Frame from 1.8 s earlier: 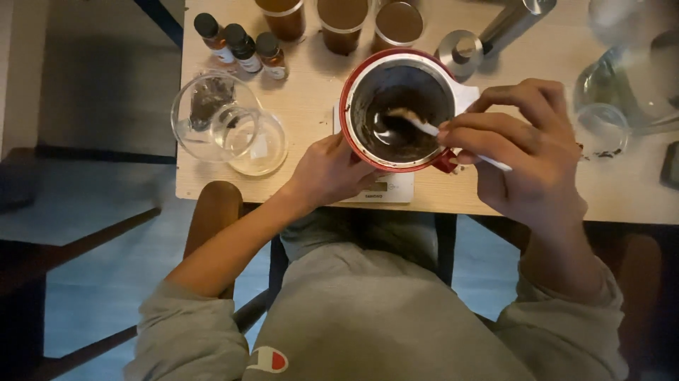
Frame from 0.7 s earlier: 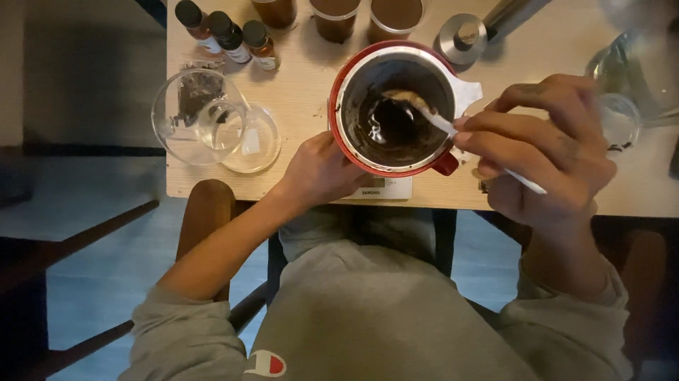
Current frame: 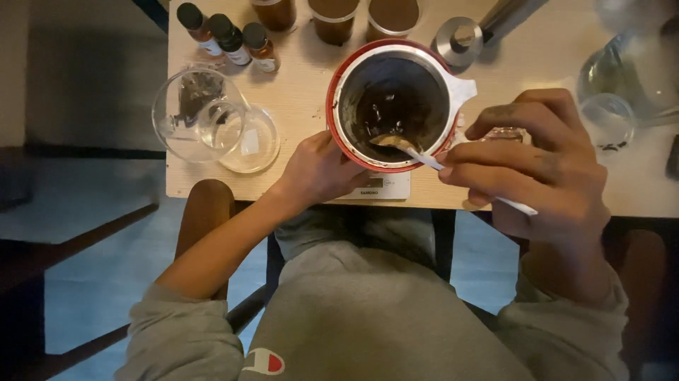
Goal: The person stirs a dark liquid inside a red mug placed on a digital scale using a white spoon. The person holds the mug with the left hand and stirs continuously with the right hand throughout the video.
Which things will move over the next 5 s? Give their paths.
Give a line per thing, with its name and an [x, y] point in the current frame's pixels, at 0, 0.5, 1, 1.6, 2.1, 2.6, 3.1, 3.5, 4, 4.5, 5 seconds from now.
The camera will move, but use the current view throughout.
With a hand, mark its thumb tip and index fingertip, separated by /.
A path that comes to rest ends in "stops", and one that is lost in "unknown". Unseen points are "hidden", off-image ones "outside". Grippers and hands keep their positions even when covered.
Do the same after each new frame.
white plastic spoon: [452, 171] [443, 133] [445, 130] [441, 140] [444, 129] [445, 147] [435, 119] [450, 87] [446, 126] stops
red mug: [393, 107] [394, 106] [395, 106] [397, 105] [396, 107] [399, 115] [400, 132] [399, 129] [398, 109] stops
metal mesh strainer: [396, 107] [396, 106] [397, 106] [399, 105] [397, 107] [401, 115] [402, 132] [401, 128] [399, 108] stops
left hand: [373, 168]/[369, 153] [372, 164]/[367, 157] [372, 164]/[366, 152] [371, 164]/[370, 152] [374, 165]/[368, 152] [368, 154]/[354, 146] [374, 173]/[358, 140] [376, 177]/[359, 142] [371, 163]/[362, 152] stops
right hand: [471, 200]/[445, 167] [466, 140]/[446, 132] [469, 138]/[446, 134] [455, 152]/[443, 140] [464, 145]/[448, 126] [451, 158]/[440, 150] [447, 134]/[431, 119] [474, 99]/[452, 80] [458, 118]/[448, 110] [453, 121]/[452, 114] [439, 116]/[445, 109]

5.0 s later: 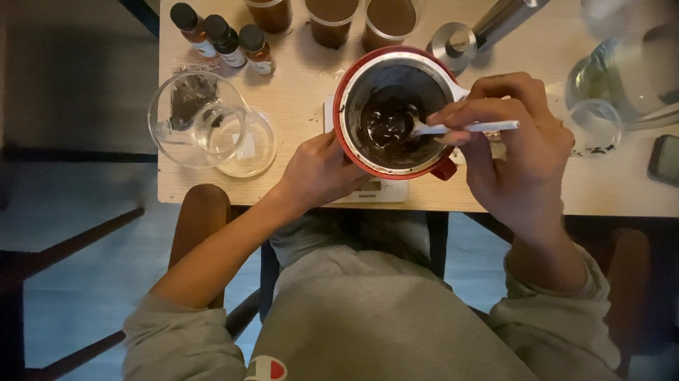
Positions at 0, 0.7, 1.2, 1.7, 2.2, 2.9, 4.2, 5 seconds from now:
white plastic spoon: [454, 128] [464, 116] [477, 117] [470, 141] [479, 118] [474, 137] [467, 136] [450, 137]
right hand: [450, 122]/[456, 115] [449, 111]/[474, 111] [477, 115]/[486, 117] [453, 134]/[476, 138] [478, 115]/[489, 119] [476, 127]/[480, 139] [459, 123]/[472, 129] [448, 113]/[446, 133]

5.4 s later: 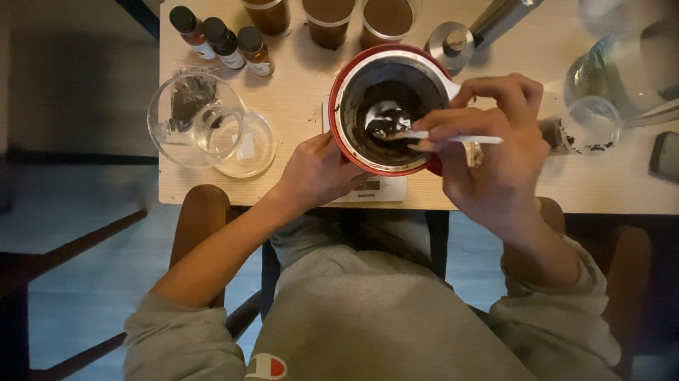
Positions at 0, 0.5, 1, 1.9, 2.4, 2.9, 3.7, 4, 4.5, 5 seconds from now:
white plastic spoon: [437, 135] [448, 121] [460, 127] [452, 121] [460, 114] [451, 138] [466, 130] [446, 144] [431, 163] [450, 132]
right hand: [433, 113]/[438, 130] [455, 105]/[456, 119] [487, 111]/[462, 135] [448, 109]/[448, 120] [466, 106]/[461, 117] [458, 124]/[451, 139] [492, 121]/[467, 138] [462, 137]/[450, 147] [410, 173]/[426, 159] [447, 133]/[474, 123]

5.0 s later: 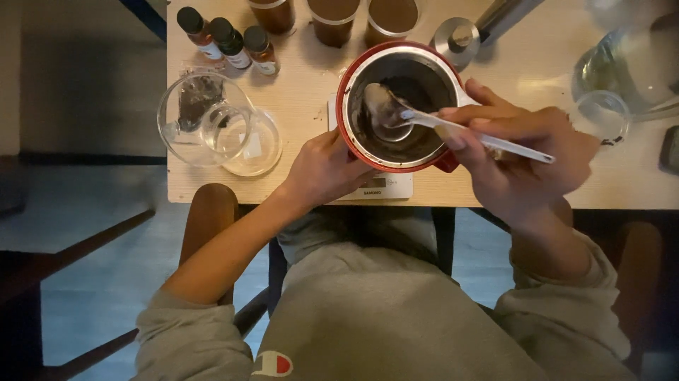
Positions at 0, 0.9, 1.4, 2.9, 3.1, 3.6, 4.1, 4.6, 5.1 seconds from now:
white plastic spoon: [456, 129] [476, 106] [479, 115] [463, 140] [451, 149] [442, 153] [466, 144] [458, 141] [439, 149]
left hand: [380, 163]/[369, 157] [382, 166]/[377, 153] [381, 165]/[378, 148] [381, 167]/[374, 147] [380, 166]/[378, 148] [382, 170]/[371, 142] [382, 164]/[385, 149] [382, 162]/[381, 152] [380, 167]/[364, 151]
right hand: [452, 131]/[480, 120] [478, 111]/[505, 116] [471, 131]/[504, 116] [458, 156]/[491, 146] [440, 161]/[477, 148] [437, 153]/[464, 156] [456, 185]/[478, 157] [472, 173]/[472, 149] [428, 148]/[444, 145]

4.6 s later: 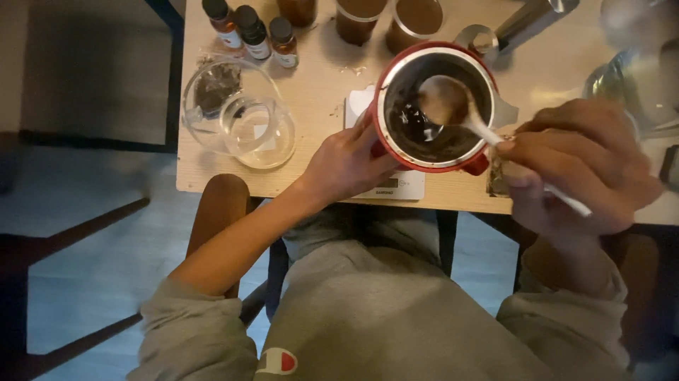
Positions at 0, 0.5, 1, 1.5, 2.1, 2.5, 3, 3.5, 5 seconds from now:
white plastic spoon: [499, 143] [479, 149] [512, 104] [526, 102] [515, 98] [516, 82] [510, 74] [497, 87] hidden
red mug: [434, 108] [420, 112] [412, 118] [409, 117] [421, 114] [430, 114] [437, 117] [438, 117] [415, 121]
metal mesh strainer: [436, 108] [422, 111] [414, 118] [410, 117] [423, 113] [432, 114] [440, 117] [440, 118] [417, 121]
left hand: [401, 161]/[403, 151] [398, 166]/[384, 150] [386, 164]/[376, 155] [382, 164]/[373, 156] [391, 163]/[384, 152] [398, 163]/[392, 145] [401, 165]/[391, 131] [396, 159]/[390, 133] [393, 169]/[372, 156]
right hand: [514, 175]/[510, 152] [470, 148]/[482, 147] [535, 83]/[501, 103] [559, 82]/[522, 94] [539, 116]/[517, 92] [567, 47]/[547, 70] [518, 67]/[503, 64] [505, 95]/[487, 87] unknown

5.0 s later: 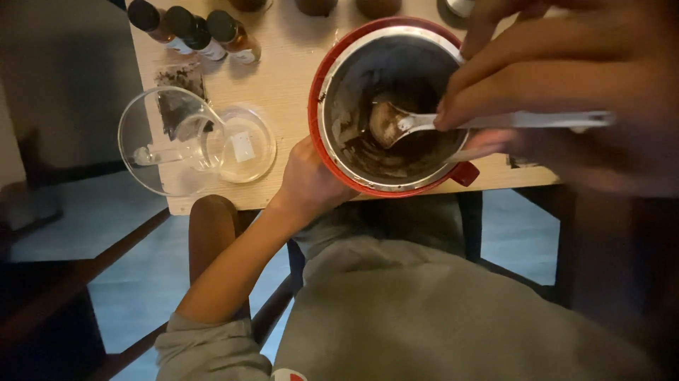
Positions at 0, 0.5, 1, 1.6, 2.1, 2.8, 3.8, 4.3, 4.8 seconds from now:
white plastic spoon: hidden hidden [493, 158] [501, 143] [554, 110] [460, 76] [479, 125] [459, 159] [471, 146]
red mug: [395, 107] [390, 112] [401, 103] [408, 102] [415, 100] [409, 100] stops
metal mesh strainer: [397, 107] [392, 112] [405, 103] [410, 102] [416, 100] [411, 100] [407, 97] [409, 98] [397, 106]
left hand: [378, 168]/[350, 157] [376, 171]/[354, 162] [371, 158]/[354, 155] [381, 163]/[358, 129] [367, 157]/[369, 136] [371, 162]/[368, 154] [380, 167]/[368, 154] [376, 163]/[368, 150] [371, 157]/[376, 152]

